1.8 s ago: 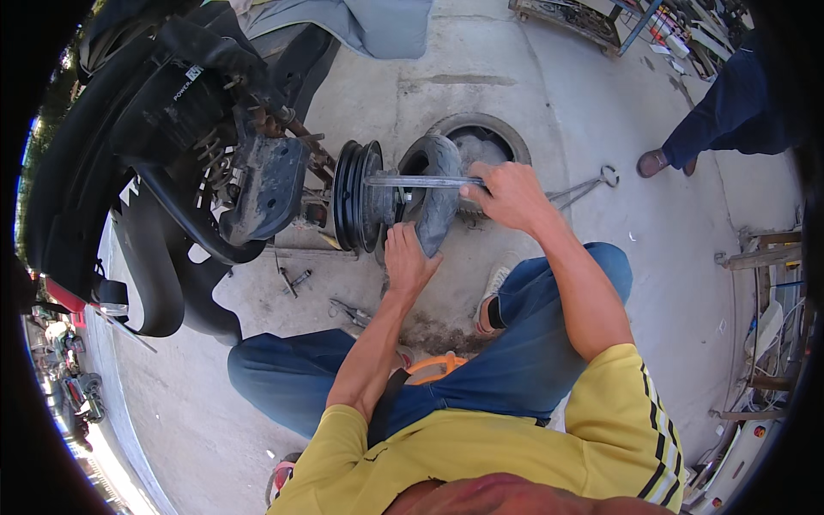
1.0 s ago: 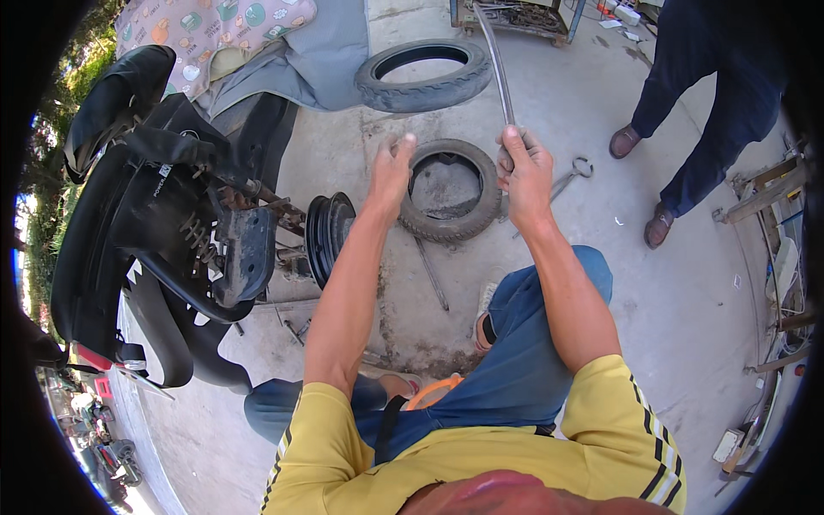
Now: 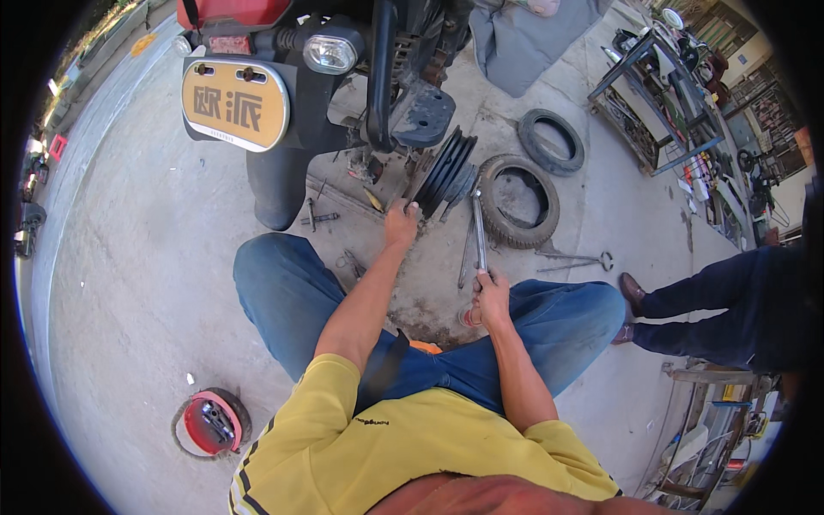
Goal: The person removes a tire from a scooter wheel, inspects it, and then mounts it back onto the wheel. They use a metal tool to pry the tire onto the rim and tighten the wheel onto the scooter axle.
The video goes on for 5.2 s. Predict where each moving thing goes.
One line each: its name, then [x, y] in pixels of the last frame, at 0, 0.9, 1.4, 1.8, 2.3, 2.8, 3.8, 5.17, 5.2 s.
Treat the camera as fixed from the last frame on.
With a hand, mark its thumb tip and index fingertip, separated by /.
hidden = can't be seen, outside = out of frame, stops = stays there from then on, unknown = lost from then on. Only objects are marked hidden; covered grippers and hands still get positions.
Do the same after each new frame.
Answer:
shiny metal tire lever: [480, 241] [484, 213] [474, 233] [467, 225] [432, 264] [427, 271] [444, 283] stops
black scooter wheel rim: [445, 175] [436, 175] [449, 170] [457, 167] [471, 168] [447, 167] [439, 181] [436, 186] [433, 179]
left hand: [415, 203]/[410, 201] [423, 209]/[422, 199] [423, 206]/[416, 201] [406, 205]/[400, 203] [409, 172]/[406, 170] [410, 205]/[403, 210] [407, 204]/[410, 205] stops
right hand: [480, 269]/[475, 274] [487, 248]/[486, 252] [473, 254]/[464, 255] [460, 246]/[452, 251] [422, 272]/[422, 278] [423, 262]/[444, 255] [456, 199]/[468, 192] [456, 189]/[463, 184] [455, 187]/[462, 181]

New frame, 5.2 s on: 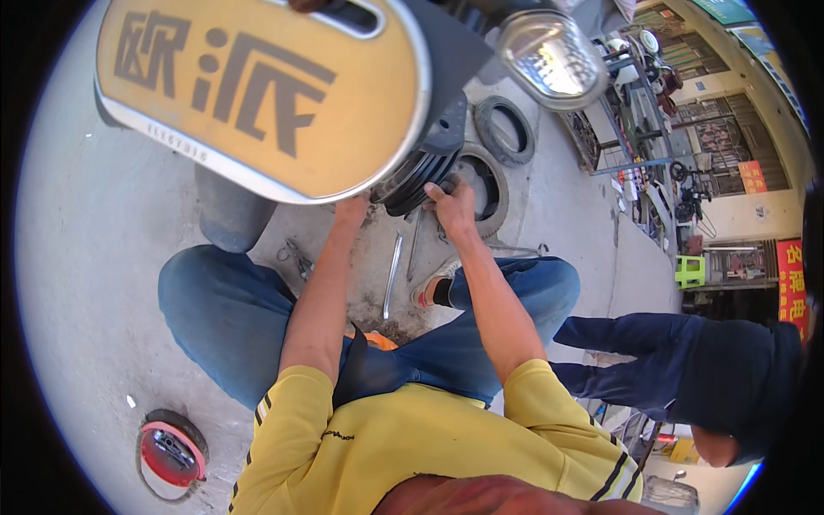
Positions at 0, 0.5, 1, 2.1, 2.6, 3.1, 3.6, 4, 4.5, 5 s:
black scooter wheel rim: [415, 178] [431, 175] [429, 174] [419, 173] [423, 175] [426, 175] [426, 173] [427, 172] [438, 168] [444, 170]
left hand: [366, 189]/[365, 186] [371, 192]/[371, 190] [382, 183]/[381, 186] [367, 179]/[368, 180] [397, 179]/[396, 177] [400, 175]/[387, 176] [390, 181]/[378, 184] [387, 180]/[381, 180] [374, 175]/[368, 186] [375, 197]/[361, 194]
right hand: [428, 184]/[434, 178] [424, 191]/[433, 189] [452, 169]/[451, 169] [438, 175]/[441, 178] [428, 187]/[431, 192] [426, 189]/[427, 192] [425, 190]/[424, 190] [419, 189]/[422, 192] [411, 193]/[422, 199] [432, 228]/[451, 218]

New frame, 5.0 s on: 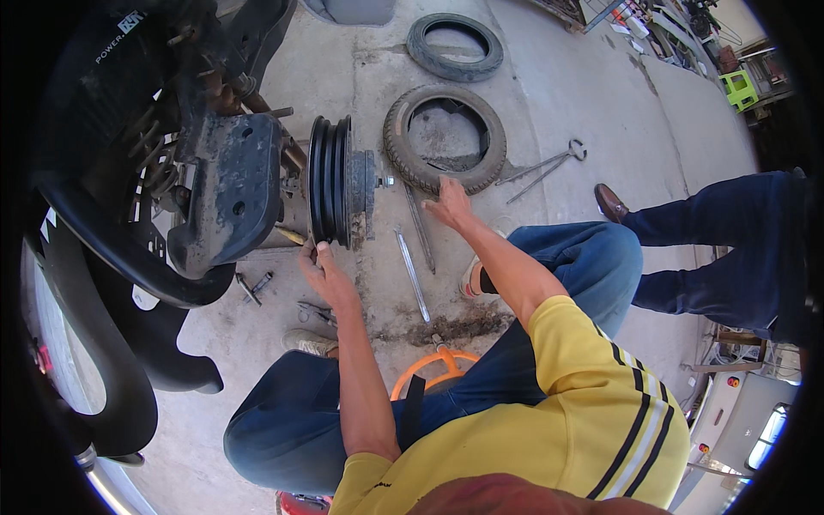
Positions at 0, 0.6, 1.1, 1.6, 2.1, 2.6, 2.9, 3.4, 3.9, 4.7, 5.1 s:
dusty knobby-tread tire: [444, 139] [441, 165] [491, 215] [568, 209] [530, 208] [524, 211] [534, 205] [535, 200] [552, 227] [571, 228] [534, 159]
left hand: [318, 243]/[313, 241] [379, 252]/[373, 250] [447, 249]/[424, 229] [383, 236]/[392, 209] [393, 255]/[381, 226] [370, 255]/[387, 241] [404, 219]/[437, 221] [391, 206]/[413, 203] [430, 223]/[439, 221] [450, 246]/[450, 235] [442, 230]/[437, 217]
right hand: [424, 204]/[440, 179] [417, 197]/[443, 184] [538, 205]/[492, 207] [672, 236]/[653, 248] [634, 207]/[617, 217] [622, 212]/[604, 220] [658, 160]/[630, 134] [671, 200]/[643, 174] [683, 249]/[649, 214] [725, 298]/[672, 233] [666, 263]/[774, 145]

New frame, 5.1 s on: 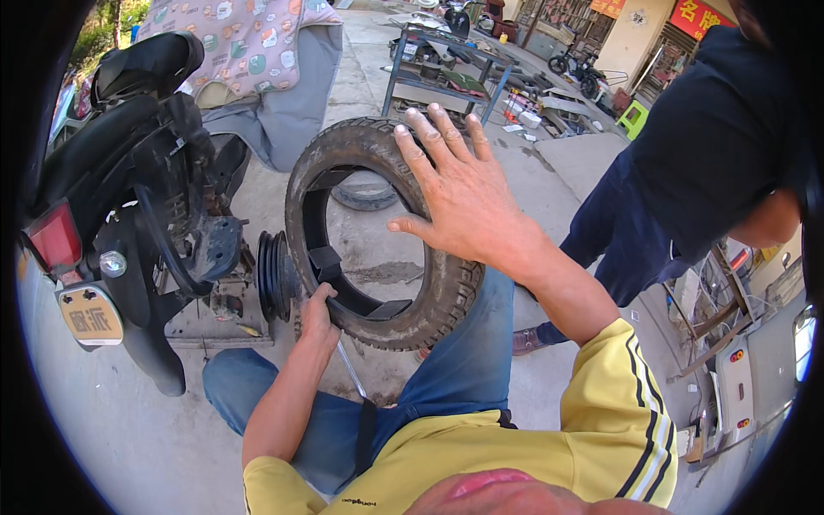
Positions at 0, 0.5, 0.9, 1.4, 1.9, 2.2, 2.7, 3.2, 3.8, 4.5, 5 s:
dusty knobby-tread tire: [384, 234] [338, 219] [349, 209] [383, 242] [382, 266] [374, 248] [365, 248] [354, 280] [347, 272] stops
left hand: [333, 290]/[331, 285] [312, 285]/[314, 283] [322, 277]/[330, 271] [340, 290]/[354, 289] [356, 296]/[371, 298] [356, 289]/[369, 291] [322, 271]/[329, 263] [348, 303]/[307, 266] [315, 281]/[291, 260] [316, 288]/[293, 270] [310, 287]/[291, 266]
right hand: [396, 220]/[404, 130] [330, 204]/[299, 141] [376, 306]/[366, 245] [381, 178]/[363, 126] [432, 266]/[431, 179] [436, 223]/[434, 164] [387, 213]/[380, 198] [345, 235]/[369, 231] [324, 271]/[324, 243] [335, 272]/[332, 241] [351, 226]/[342, 211]

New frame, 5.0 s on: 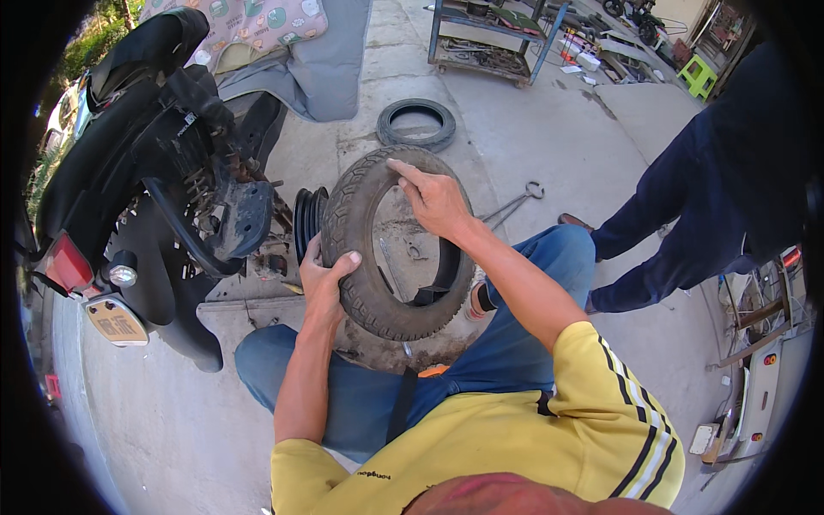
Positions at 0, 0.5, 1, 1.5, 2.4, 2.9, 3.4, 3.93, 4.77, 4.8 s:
dusty knobby-tread tire: [399, 242] [405, 251] [436, 275] [439, 274] [441, 277] [441, 278] [439, 271] [446, 278] [440, 273] [439, 273]
small black tire spacer: hidden hidden hidden [411, 265] [429, 310] [430, 293] [385, 219] [350, 187] stops
small black tire spacer: hidden hidden hidden [433, 310] [444, 322] [442, 301] [388, 220] [385, 202] stops
left hand: [356, 255]/[337, 227] [390, 259]/[352, 224] [435, 295]/[428, 275] [419, 298]/[413, 288] [442, 335]/[440, 323] [450, 315]/[446, 314] [385, 238]/[386, 253] [448, 236]/[437, 237] [446, 294]/[446, 311] [451, 302]/[452, 319]
right hand: [404, 182]/[394, 166] [414, 144]/[398, 113] [433, 242]/[444, 232] [437, 232]/[441, 234] [439, 236]/[443, 241] [447, 242]/[451, 241] [457, 235]/[455, 244] [458, 231]/[460, 241] [449, 233]/[449, 240] [445, 234]/[447, 241]

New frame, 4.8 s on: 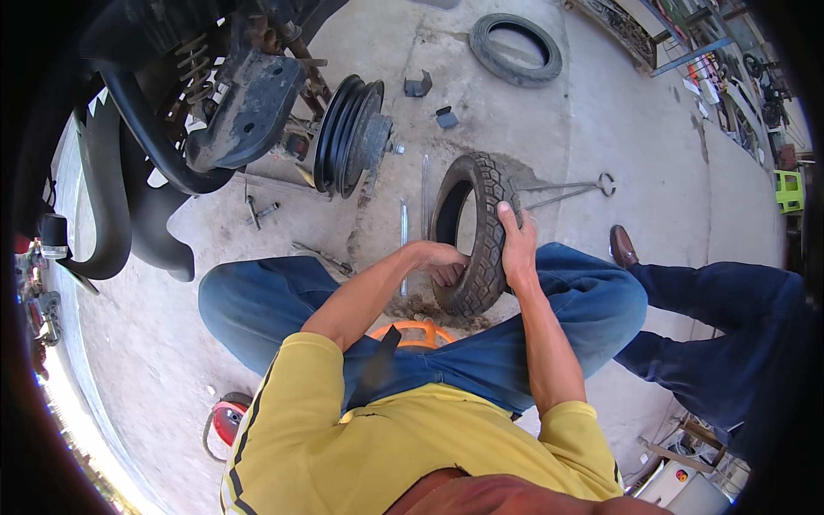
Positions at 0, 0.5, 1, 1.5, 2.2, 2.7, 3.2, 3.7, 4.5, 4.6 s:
dusty knobby-tread tire: [475, 233] [472, 235] [480, 235] [475, 232] [459, 125] [432, 121] [442, 121] [464, 115] stops
small black tire spacer: [425, 82] [443, 67] stops
small black tire spacer: hidden hidden [445, 235] [428, 74] stops
left hand: [471, 265]/[463, 279] [489, 272]/[492, 288] [451, 213]/[447, 228] [485, 261]/[462, 217] [257, 209]/[306, 116] [248, 159]/[299, 127] [261, 146]/[312, 119] [258, 126]/[314, 106] [234, 164]/[285, 107] [258, 152]/[308, 110]
right hand: [505, 204]/[501, 205] [495, 212]/[501, 208] [521, 204]/[513, 207] [501, 189]/[480, 198] [632, 149]/[576, 124] [603, 115]/[553, 112] [620, 115]/[568, 115] [647, 149]/[598, 110] [667, 183]/[632, 129] [655, 159]/[620, 125]

